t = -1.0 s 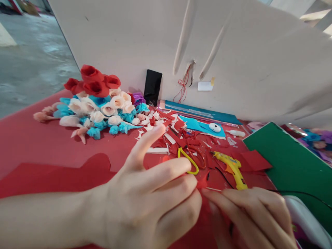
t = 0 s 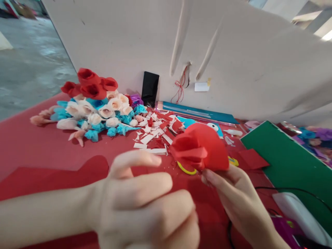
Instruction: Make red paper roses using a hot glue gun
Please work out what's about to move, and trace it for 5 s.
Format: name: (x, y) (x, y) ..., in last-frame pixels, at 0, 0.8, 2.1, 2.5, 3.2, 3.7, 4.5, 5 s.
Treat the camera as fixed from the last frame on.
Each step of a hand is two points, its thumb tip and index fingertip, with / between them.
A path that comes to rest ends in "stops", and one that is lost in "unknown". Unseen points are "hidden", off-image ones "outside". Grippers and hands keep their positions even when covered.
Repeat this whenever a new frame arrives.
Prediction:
red paper rose: (200, 149) (202, 163) (200, 160) (200, 160) (199, 161) (200, 159) (215, 165) (216, 167)
right hand: (202, 174)/(199, 169) (193, 184)/(190, 182) (193, 182)/(188, 182) (193, 182)/(188, 183) (189, 182)/(185, 180) (194, 180)/(192, 186) (189, 180)/(192, 171) (188, 182)/(191, 184)

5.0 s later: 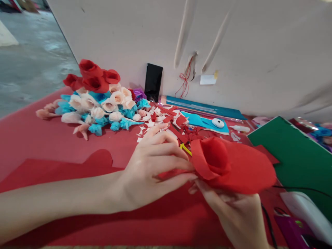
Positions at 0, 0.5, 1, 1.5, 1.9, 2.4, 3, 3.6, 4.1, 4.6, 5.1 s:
red paper rose: (226, 165) (224, 161) (225, 157) (224, 159) (225, 155) (221, 147) (225, 154) (232, 149) (227, 142) stops
left hand: (195, 171)/(195, 173) (190, 168)/(190, 173) (192, 169)/(193, 171) (198, 179)/(194, 170) (193, 170)/(192, 172) (180, 152)/(181, 159) (195, 176)/(194, 177) (195, 176)/(190, 174) (187, 154)/(190, 154) (187, 151)/(192, 154) (187, 152)/(186, 154)
right hand: (194, 179)/(198, 181) (197, 174)/(199, 167) (201, 175)/(199, 183) (194, 180)/(196, 174) (201, 171)/(199, 174) (209, 164)/(205, 169) (206, 172)/(203, 184) (214, 166)/(209, 173) (215, 156)/(212, 160) stops

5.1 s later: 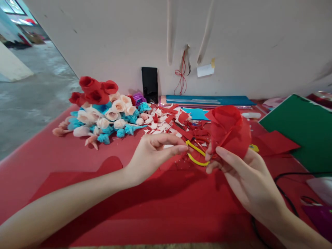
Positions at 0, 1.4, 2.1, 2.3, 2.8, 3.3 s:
red paper rose: (228, 131) (228, 131) (224, 145) (225, 146) (217, 136) (218, 133)
left hand: (187, 148)/(187, 151) (190, 155)/(199, 161) (190, 183)/(198, 196) (190, 185)/(199, 198) (174, 137)/(178, 132) (169, 132)/(165, 135)
right hand: (216, 147)/(215, 152) (217, 148)/(216, 152) (211, 166)/(210, 182) (211, 168)/(207, 178) (208, 150)/(207, 157) (208, 147)/(209, 153)

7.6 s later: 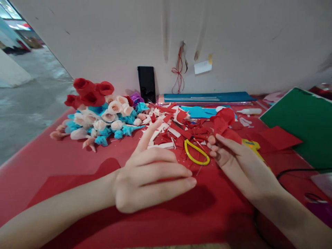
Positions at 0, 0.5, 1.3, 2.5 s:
red paper rose: (224, 127) (213, 131) (199, 144) (193, 149)
left hand: (180, 178)/(195, 183) (165, 131)/(158, 136) (191, 167)/(196, 167) (195, 177)/(197, 179)
right hand: (216, 136)/(215, 138) (204, 140)/(203, 150) (192, 166)/(192, 177) (193, 172)/(194, 194)

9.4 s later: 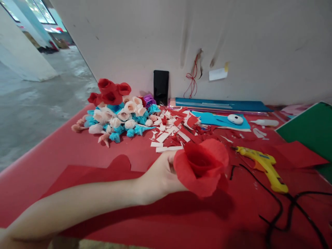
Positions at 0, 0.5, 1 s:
red paper rose: (201, 166) (200, 164) (191, 158)
left hand: (205, 185)/(202, 178) (206, 185)/(207, 176) (210, 182)/(210, 170)

